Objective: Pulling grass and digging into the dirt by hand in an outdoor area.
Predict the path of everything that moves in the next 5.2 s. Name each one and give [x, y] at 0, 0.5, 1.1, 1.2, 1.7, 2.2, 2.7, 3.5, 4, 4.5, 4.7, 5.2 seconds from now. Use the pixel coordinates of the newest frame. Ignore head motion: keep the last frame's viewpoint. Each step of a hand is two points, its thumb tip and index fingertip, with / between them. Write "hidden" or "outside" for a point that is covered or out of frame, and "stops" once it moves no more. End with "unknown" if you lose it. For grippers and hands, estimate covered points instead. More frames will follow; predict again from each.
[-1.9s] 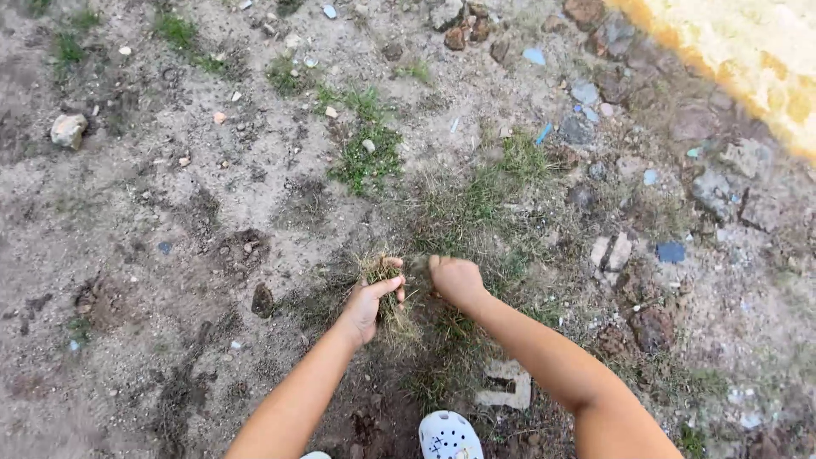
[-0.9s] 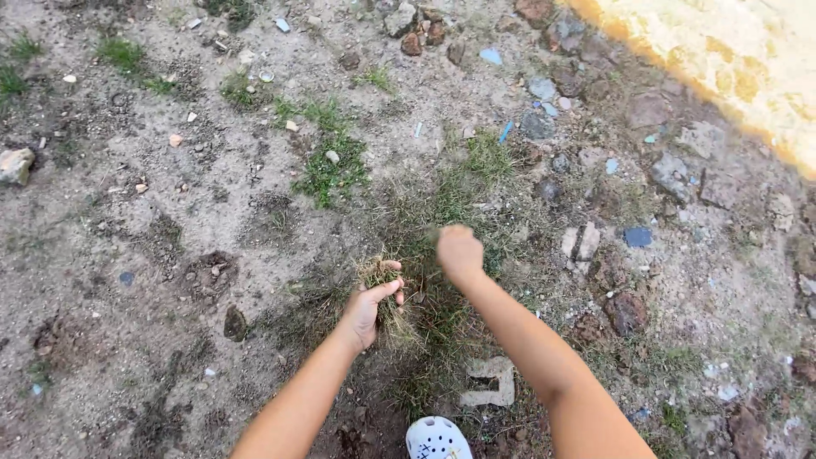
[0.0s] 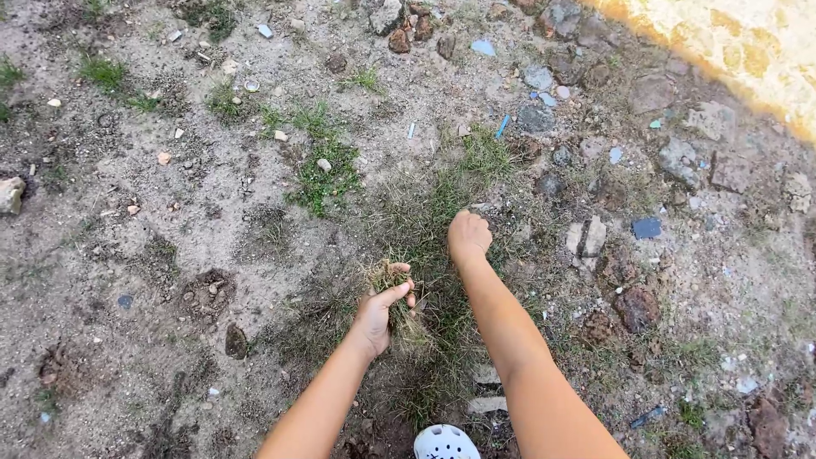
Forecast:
bunch of dry and green grass: [395, 296] [395, 301] [393, 300] [393, 300] [395, 300] [396, 296] [402, 297] [393, 299] [391, 297] [394, 296] [386, 291] [329, 289]
left hand: [408, 284]/[409, 269] [409, 289]/[411, 274] [405, 288]/[405, 273] [405, 288]/[406, 274] [408, 288]/[408, 272] [411, 284]/[411, 271] [415, 286]/[417, 271] [406, 286]/[407, 271] [404, 285]/[406, 271] [402, 282]/[402, 268] [382, 274]/[384, 267] [337, 277]/[341, 269]
right hand: [464, 219]/[466, 221] [449, 232]/[450, 229] [439, 227]/[440, 208] [438, 220]/[446, 218] [429, 251]/[441, 244] [458, 208]/[467, 197] [433, 229]/[443, 229] [452, 194]/[457, 201] [452, 196]/[466, 190] [414, 233]/[419, 227] [383, 256]/[383, 246] [341, 306]/[330, 270]

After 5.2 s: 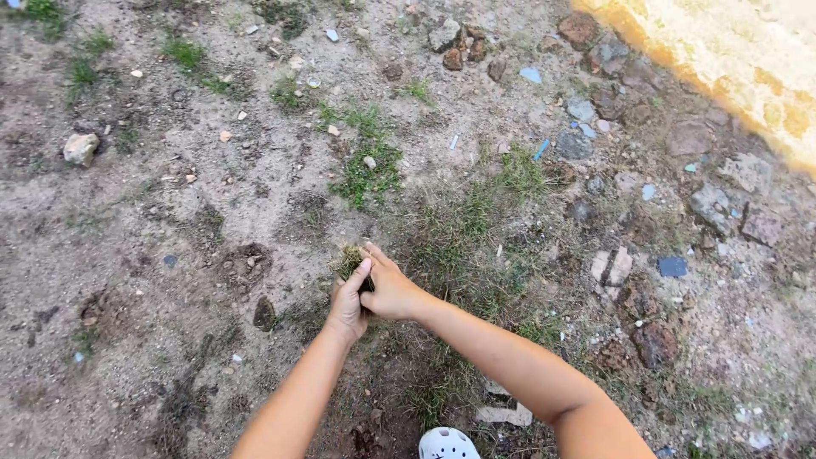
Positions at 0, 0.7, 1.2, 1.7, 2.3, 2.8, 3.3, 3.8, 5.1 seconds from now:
bunch of dry and green grass: [356, 272] [344, 276] [341, 278] [343, 276] [342, 280] [347, 278] [340, 276] stops
left hand: [366, 261]/[369, 255] [344, 261]/[350, 262] [344, 264]/[352, 263] [346, 264]/[350, 262] [345, 267]/[350, 266] [352, 265]/[357, 263] [346, 264]/[352, 263] stops
right hand: [365, 289]/[359, 255] [363, 215]/[352, 200] [354, 202]/[357, 199] [383, 211]/[384, 209] [372, 203]/[376, 200] [369, 206]/[371, 205] [354, 217]/[349, 213] [360, 173]/[367, 168] [365, 182]/[370, 178]

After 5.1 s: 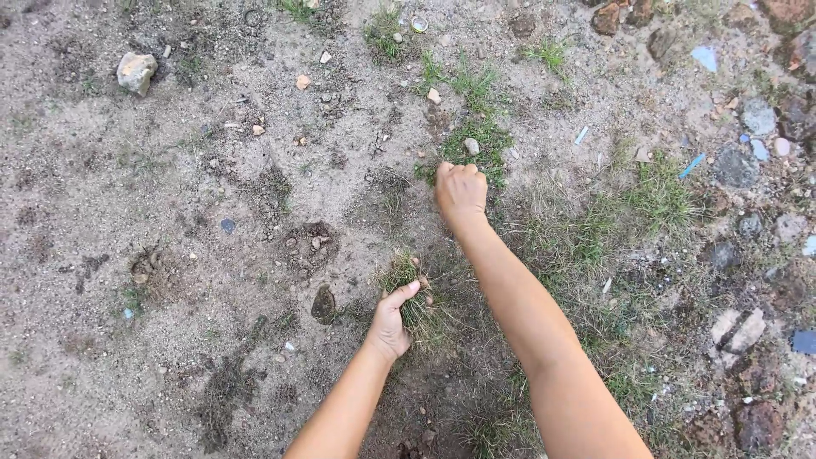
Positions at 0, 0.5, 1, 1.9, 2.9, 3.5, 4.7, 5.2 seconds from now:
bunch of dry and green grass: [409, 297] [409, 297] [415, 302] hidden hidden hidden outside outside
right hand: [450, 179]/[457, 175] [438, 186]/[429, 157] [452, 209]/[456, 213] unknown

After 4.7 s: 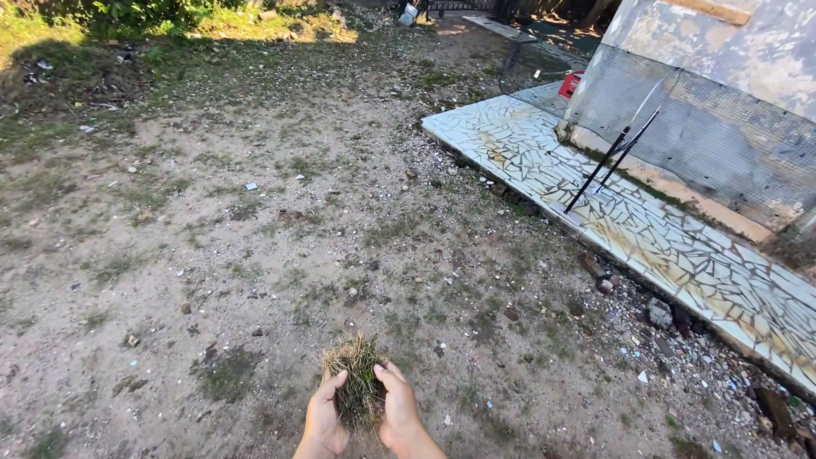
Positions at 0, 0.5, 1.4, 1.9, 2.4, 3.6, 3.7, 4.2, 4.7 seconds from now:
bunch of dry and green grass: [358, 382] [351, 334] [301, 361] [297, 294] [276, 257] [208, 135] [200, 122] [172, 69] [151, 21]
left hand: [342, 373]/[355, 364] [331, 326]/[347, 319] [280, 356]/[287, 337] [278, 288]/[288, 274] [258, 253]/[272, 245] [193, 135]/[203, 127] [186, 122]/[197, 115] [159, 69]/[166, 63] [134, 14]/[138, 9]
right hand: [377, 368]/[366, 358] [370, 322]/[359, 313] [317, 343]/[302, 337] [309, 274]/[291, 267] [285, 237]/[273, 232] [210, 116]/[195, 112] [202, 103]/[187, 98] [174, 51]/[165, 51] [158, 8]/[150, 8]

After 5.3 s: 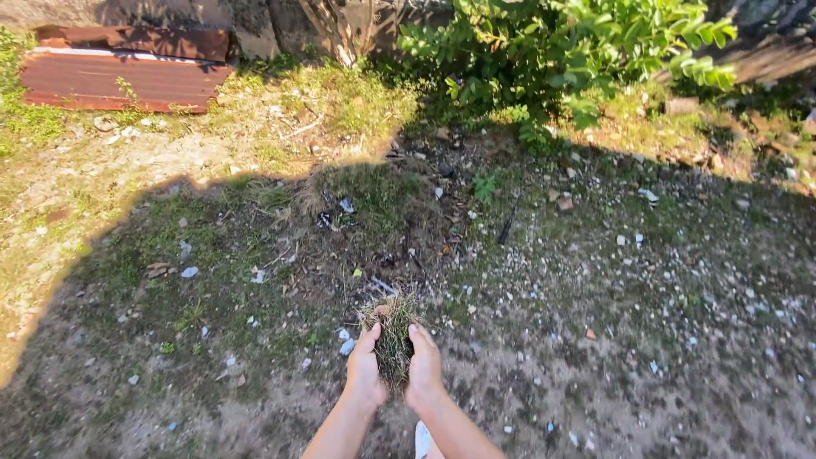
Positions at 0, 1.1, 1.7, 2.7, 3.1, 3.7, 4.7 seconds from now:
bunch of dry and green grass: [394, 342] [396, 249] [361, 178] hidden hidden hidden hidden
left hand: [377, 326]/[384, 313] [384, 242]/[390, 239] [347, 185]/[342, 184] [254, 322]/[234, 320] [238, 456]/outside outside unknown
right hand: [413, 330]/[402, 318] [407, 243]/[400, 237] [379, 175]/[382, 167] [273, 333]/[259, 315] outside outside unknown

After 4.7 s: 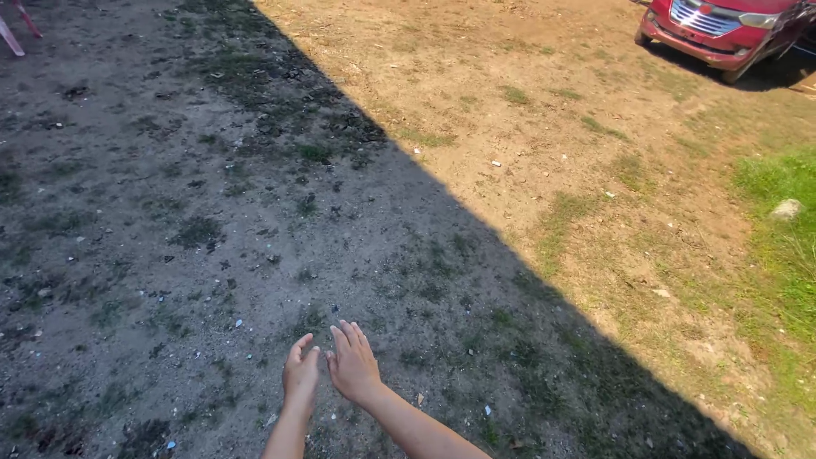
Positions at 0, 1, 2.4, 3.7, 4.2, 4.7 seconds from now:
left hand: [316, 346]/[309, 332] [265, 268]/[257, 260] [228, 215]/[222, 206] [180, 190]/[179, 181] [186, 170]/[183, 163] [184, 145]/[180, 138]
right hand: [328, 353]/[335, 325] [278, 262]/[275, 239] [235, 210]/[237, 190] [179, 183]/[182, 166] [187, 164]/[191, 150] [187, 141]/[188, 128]

